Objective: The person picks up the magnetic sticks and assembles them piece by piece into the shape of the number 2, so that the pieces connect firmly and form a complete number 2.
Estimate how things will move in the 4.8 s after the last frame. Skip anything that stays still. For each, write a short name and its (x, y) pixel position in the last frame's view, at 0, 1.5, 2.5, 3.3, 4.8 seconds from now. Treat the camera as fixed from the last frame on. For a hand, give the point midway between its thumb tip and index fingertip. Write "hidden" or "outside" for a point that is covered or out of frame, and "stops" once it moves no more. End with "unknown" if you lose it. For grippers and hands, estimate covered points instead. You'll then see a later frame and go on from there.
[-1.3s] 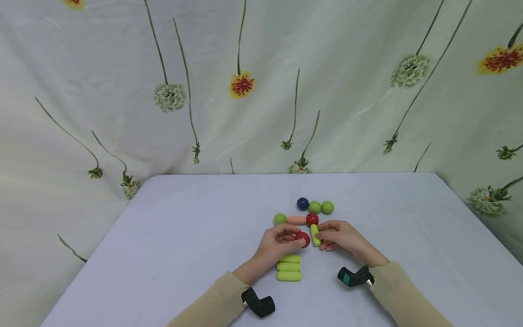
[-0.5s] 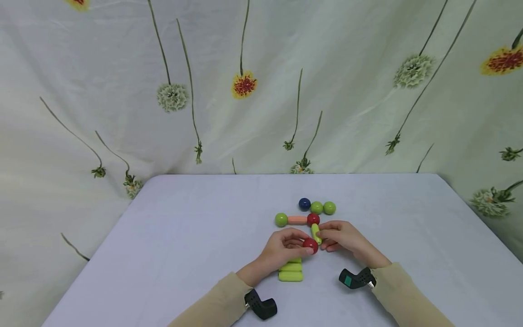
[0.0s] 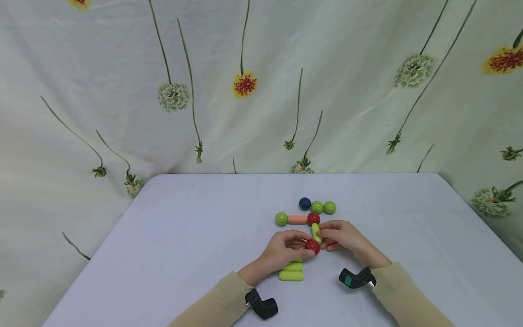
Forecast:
left hand: (302, 244) (305, 248) (304, 246) (286, 245) (278, 249)

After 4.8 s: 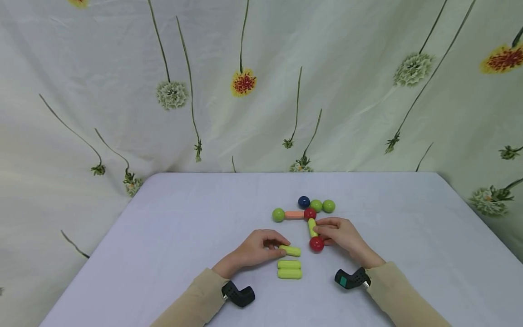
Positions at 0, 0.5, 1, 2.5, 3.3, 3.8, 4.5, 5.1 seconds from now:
yellow-green magnetic stick: (289, 251) (291, 246) (293, 245) (297, 245) stops
left hand: (277, 248) (278, 244) (280, 243) (284, 244) (285, 244) (285, 244) (284, 242) (277, 225)
right hand: (305, 225) (304, 226) (304, 226) (304, 226) (304, 228) (304, 236) (303, 243) (303, 242)

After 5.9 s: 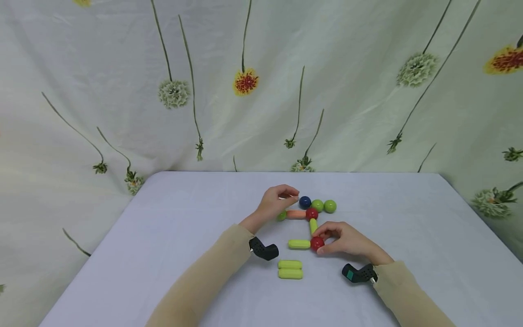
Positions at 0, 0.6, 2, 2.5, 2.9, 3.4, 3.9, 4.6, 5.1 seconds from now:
blue magnetic ball: (305, 203) (305, 203) (298, 196) (292, 211) (284, 220) (280, 229) (279, 233) (279, 238) (281, 241)
left hand: (288, 196) (297, 195) (291, 193) (284, 208) (276, 216) (270, 224) (270, 227) (271, 234) (273, 237)

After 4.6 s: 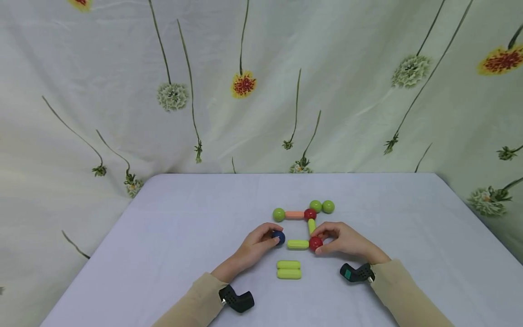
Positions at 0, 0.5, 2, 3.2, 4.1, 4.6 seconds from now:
right hand: (303, 243) (303, 243) (299, 236) (287, 244) (280, 262) (278, 265)

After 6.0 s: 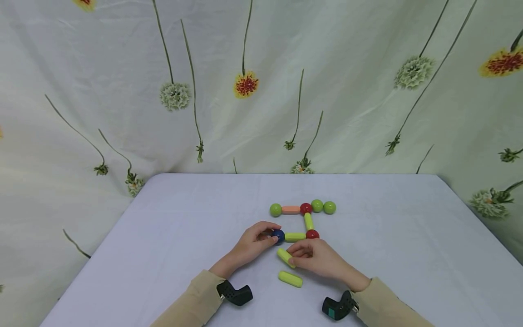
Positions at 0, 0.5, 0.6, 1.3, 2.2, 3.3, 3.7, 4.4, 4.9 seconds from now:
right hand: (277, 257) (278, 254) (278, 253) (277, 251) (277, 250) (273, 253) (275, 250) (296, 225) (314, 211)

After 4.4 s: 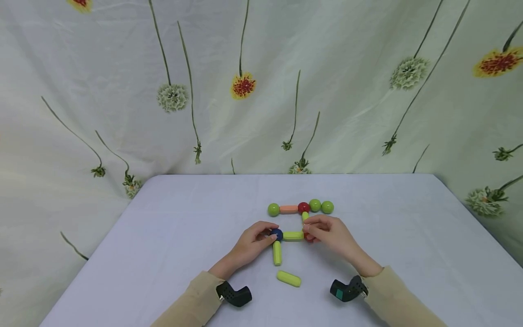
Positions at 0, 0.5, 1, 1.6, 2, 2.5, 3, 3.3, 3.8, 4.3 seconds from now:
green magnetic ball: (328, 207) (328, 207) (328, 207) (328, 207) (328, 207) (328, 208) (329, 210) (328, 212) (324, 215) (309, 222)
right hand: (294, 225) (312, 211) (319, 207) (320, 206) (319, 206) (317, 206) (318, 208) (318, 209) (312, 212) (297, 221)

